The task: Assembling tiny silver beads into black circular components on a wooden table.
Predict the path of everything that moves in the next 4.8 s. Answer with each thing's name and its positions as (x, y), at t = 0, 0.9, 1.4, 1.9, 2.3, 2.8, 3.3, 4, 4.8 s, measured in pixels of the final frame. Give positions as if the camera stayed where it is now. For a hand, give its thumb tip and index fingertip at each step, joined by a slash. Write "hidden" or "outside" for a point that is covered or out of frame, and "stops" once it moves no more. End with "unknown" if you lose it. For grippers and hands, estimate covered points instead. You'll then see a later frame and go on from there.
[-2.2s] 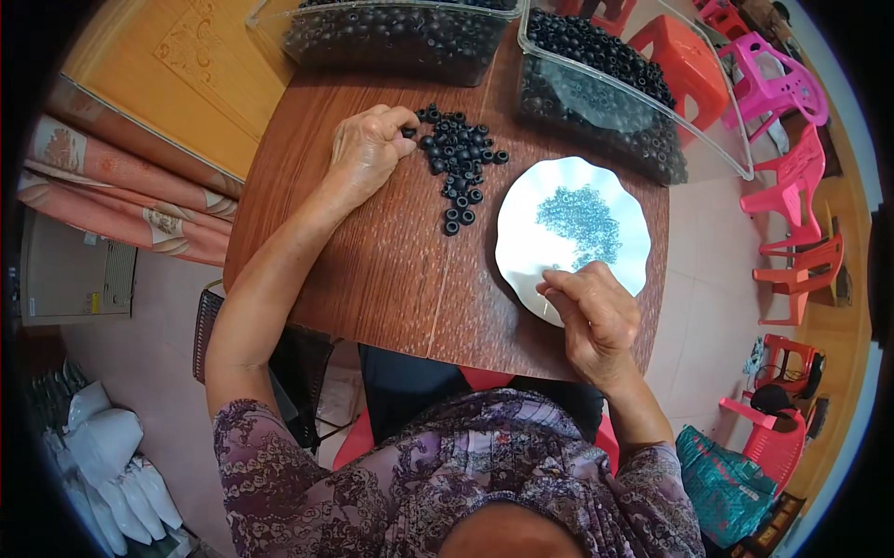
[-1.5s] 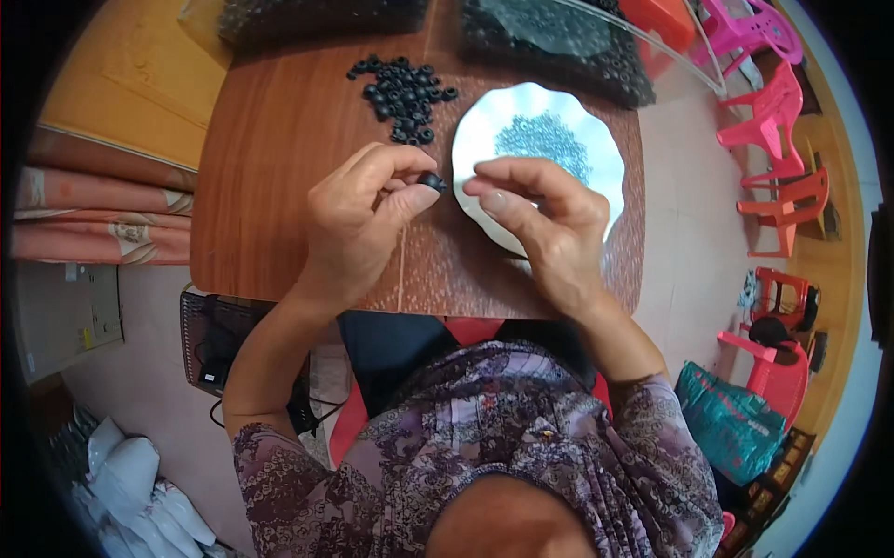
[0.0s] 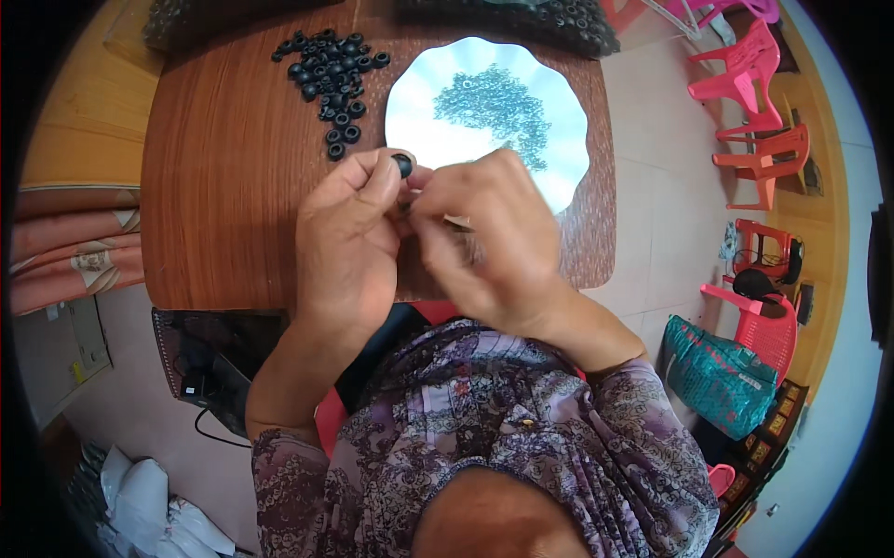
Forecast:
black round cap: (401, 166) (384, 184) (396, 198) (433, 205) (439, 203) (436, 161) (444, 160) (462, 186) (462, 194)
black ring insert: hidden hidden hidden hidden hidden (419, 212) (450, 199) (497, 180) (478, 192)
tiny silver bead: hidden hidden hidden (444, 202) (440, 203) (443, 181) (447, 159) (466, 186) hidden
left hand: (383, 159)/(408, 158) (363, 184)/(387, 178) (374, 196)/(394, 189) (419, 206)/(428, 189) (433, 208)/(439, 188) (411, 149)/(442, 157) (422, 155)/(458, 154) (446, 190)/(456, 166) (459, 203)/(458, 174)
right hand: (432, 216)/(430, 201) (499, 122)/(484, 105) (494, 164)/(479, 157) (466, 204)/(452, 186) (467, 209)/(446, 189) (477, 219)/(468, 204) (452, 211)/(438, 190) (504, 199)/(513, 162) (482, 198)/(496, 177)

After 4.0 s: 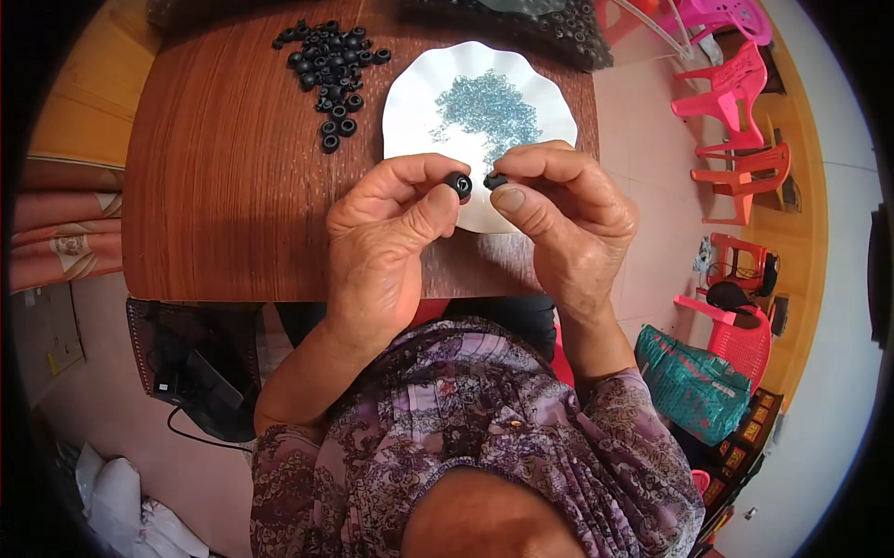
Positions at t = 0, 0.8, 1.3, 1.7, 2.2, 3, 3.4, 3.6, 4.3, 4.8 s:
black round cap: (458, 186) (457, 193) (454, 200) (455, 198) (455, 195) outside hidden hidden hidden hidden
black ring insert: (494, 181) (475, 192) (469, 199) (464, 195) hidden hidden hidden hidden hidden hidden
left hand: (443, 188)/(452, 166) (455, 201)/(455, 173) (453, 206)/(453, 185) (443, 198)/(447, 184) (445, 189)/(451, 180) outside outside (253, 39)/(278, 13) (243, 93)/(272, 53) (280, 128)/(292, 102)
right hand: (500, 200)/(511, 165) (477, 199)/(494, 178) (477, 205)/(486, 185) (465, 219)/(473, 178) (469, 196)/(469, 174) (457, 190)/(467, 136) (485, 184)/(489, 154) (468, 195)/(465, 178) (479, 197)/(477, 177) (477, 207)/(476, 187)

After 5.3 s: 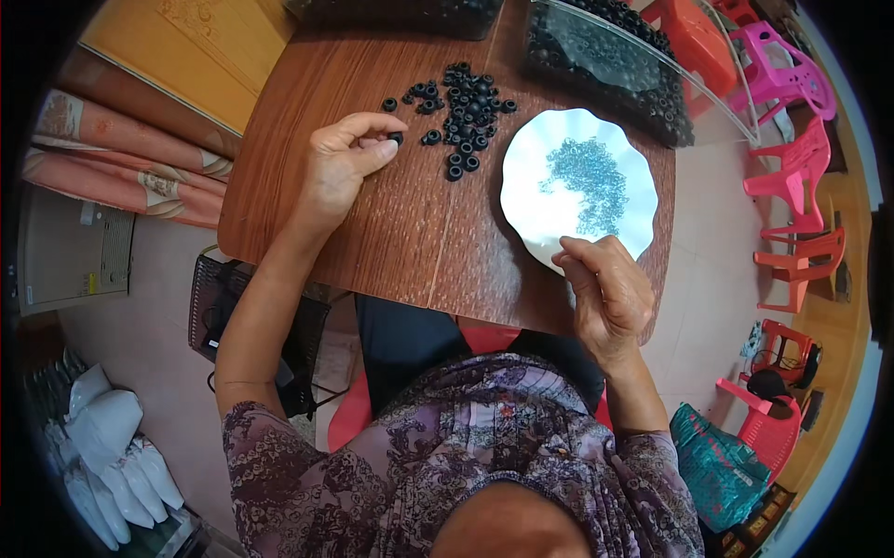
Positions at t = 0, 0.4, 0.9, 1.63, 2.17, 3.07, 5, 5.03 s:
black round cap: (395, 138) (446, 173) (513, 221) (509, 222) (502, 228) (515, 241) (533, 204) (534, 203)
tiny silver bead: hidden hidden hidden hidden hidden (526, 248) (545, 229) (545, 230)
left hand: (393, 145)/(401, 131) (436, 172)/(452, 150) (500, 211)/(523, 204) (500, 217)/(511, 209) (492, 224)/(503, 215) (510, 244)/(515, 225) (537, 217)/(529, 190) (537, 215)/(530, 189)
right hand: (567, 257)/(571, 241) (574, 249)/(574, 235) (596, 240)/(594, 226) (558, 197)/(558, 189) (554, 200)/(554, 187) (539, 254)/(545, 248) (546, 243)/(556, 227) (545, 243)/(556, 228)

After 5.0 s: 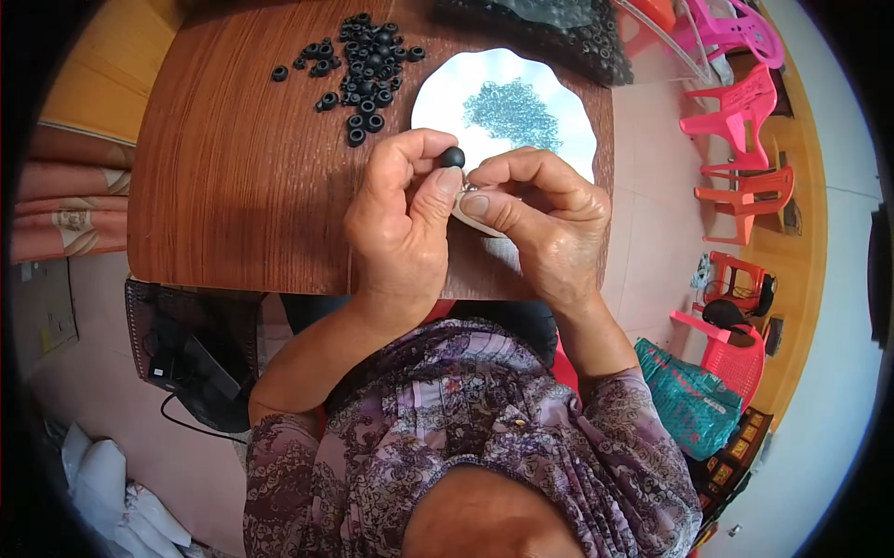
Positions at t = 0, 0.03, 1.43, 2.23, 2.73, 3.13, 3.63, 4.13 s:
black round cap: (451, 159) (452, 159) (444, 167) (403, 162) (338, 170) (322, 169) (326, 167) (398, 183)
black ring insert: hidden hidden hidden hidden hidden hidden (320, 83) (421, 183)
tiny silver bead: (468, 187) (468, 188) (454, 166) (381, 168) (342, 171) (327, 169) (330, 167) (404, 184)
left hand: (457, 174)/(445, 144) (457, 172)/(445, 142) (439, 170)/(443, 151) (394, 164)/(412, 147) (328, 174)/(339, 164) (310, 176)/(321, 162) (314, 174)/(327, 157) (387, 190)/(395, 167)
right hand: (471, 203)/(481, 184) (471, 204)/(481, 185) (479, 192)/(487, 180) (451, 206)/(410, 148) (384, 64)/(369, 54) (319, 54)/(306, 50) (334, 81)/(329, 67) (430, 193)/(428, 169)

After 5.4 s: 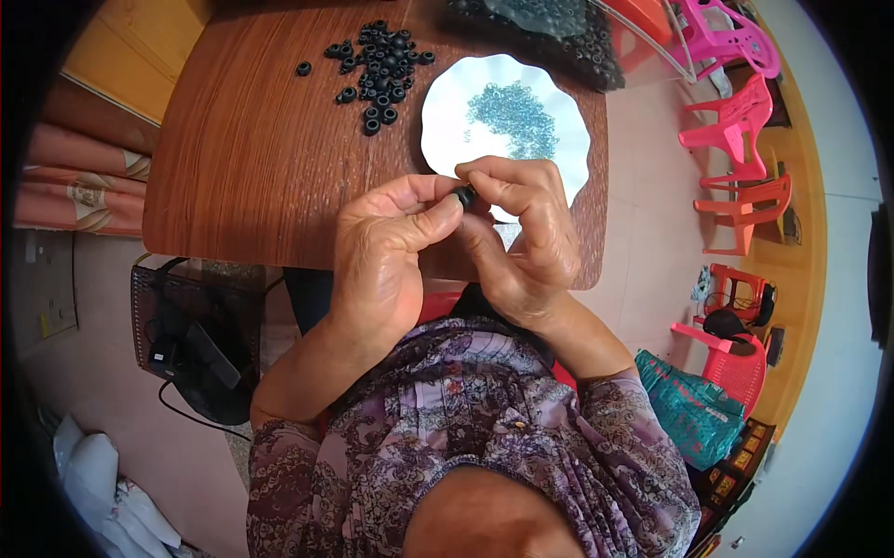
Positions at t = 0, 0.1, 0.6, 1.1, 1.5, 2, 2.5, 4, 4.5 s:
black round cap: (462, 197) (467, 199) (465, 186) (439, 137) hidden hidden hidden hidden hidden
black round cap: (303, 68) (303, 68) (303, 68) (303, 68) (303, 68) (307, 74) (291, 93) (458, 171) (367, 144)
tiny silver bead: hidden hidden hidden hidden hidden hidden hidden (466, 171) (375, 144)
left hand: (451, 194)/(461, 183) (453, 199)/(464, 186) (458, 189)/(466, 179) (437, 135)/(446, 136) outside (300, 67)/(301, 52) (291, 97)/(295, 81) (451, 171)/(457, 155) (361, 144)/(375, 135)
right hand: (460, 209)/(475, 175) (467, 204)/(484, 176) (466, 196)/(482, 185) (453, 160)/(466, 137) (504, 183)/(520, 130) (504, 194)/(504, 173) (525, 151)/(521, 138) (475, 187)/(477, 157) (444, 110)/(432, 87)

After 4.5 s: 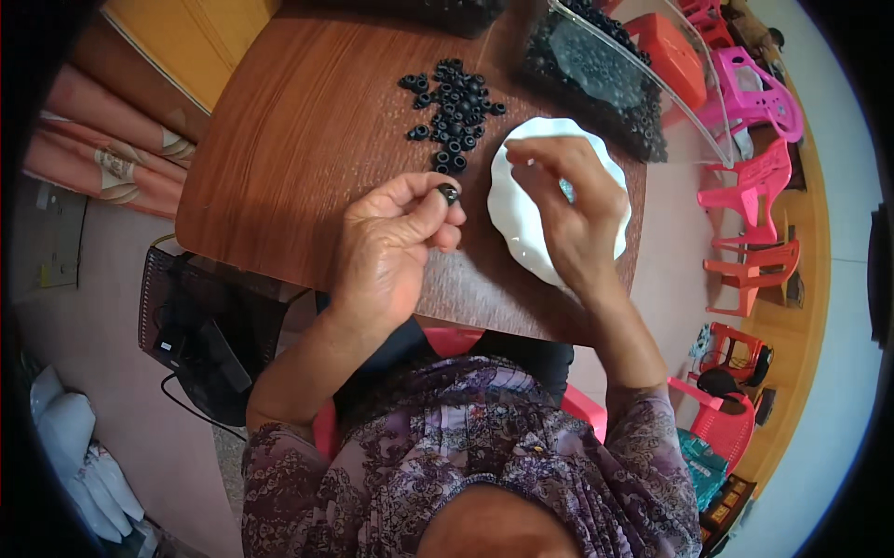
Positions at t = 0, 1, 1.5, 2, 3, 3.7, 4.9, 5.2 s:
black round cap: (446, 194) (394, 184) (444, 202) (527, 241) (550, 281) (546, 285) (566, 125) hidden
black ring insert: hidden hidden (482, 184) (566, 252) (563, 283) (554, 284) hidden hidden
tiny silver bead: (451, 195) (399, 185) (450, 203) (529, 241) hidden hidden hidden hidden
left hand: (440, 193)/(451, 185) (383, 189)/(395, 177) (431, 202)/(444, 191) (514, 238)/(526, 229) (544, 285)/(549, 265) (541, 281)/(544, 275) (544, 120)/(545, 103) outside
right hand: (519, 174)/(514, 150) (437, 80)/(418, 74) (484, 192)/(479, 169) (556, 262)/(561, 243) (563, 292)/(571, 277) (546, 292)/(569, 273) (558, 277)/(609, 222) (565, 281)/(581, 247)

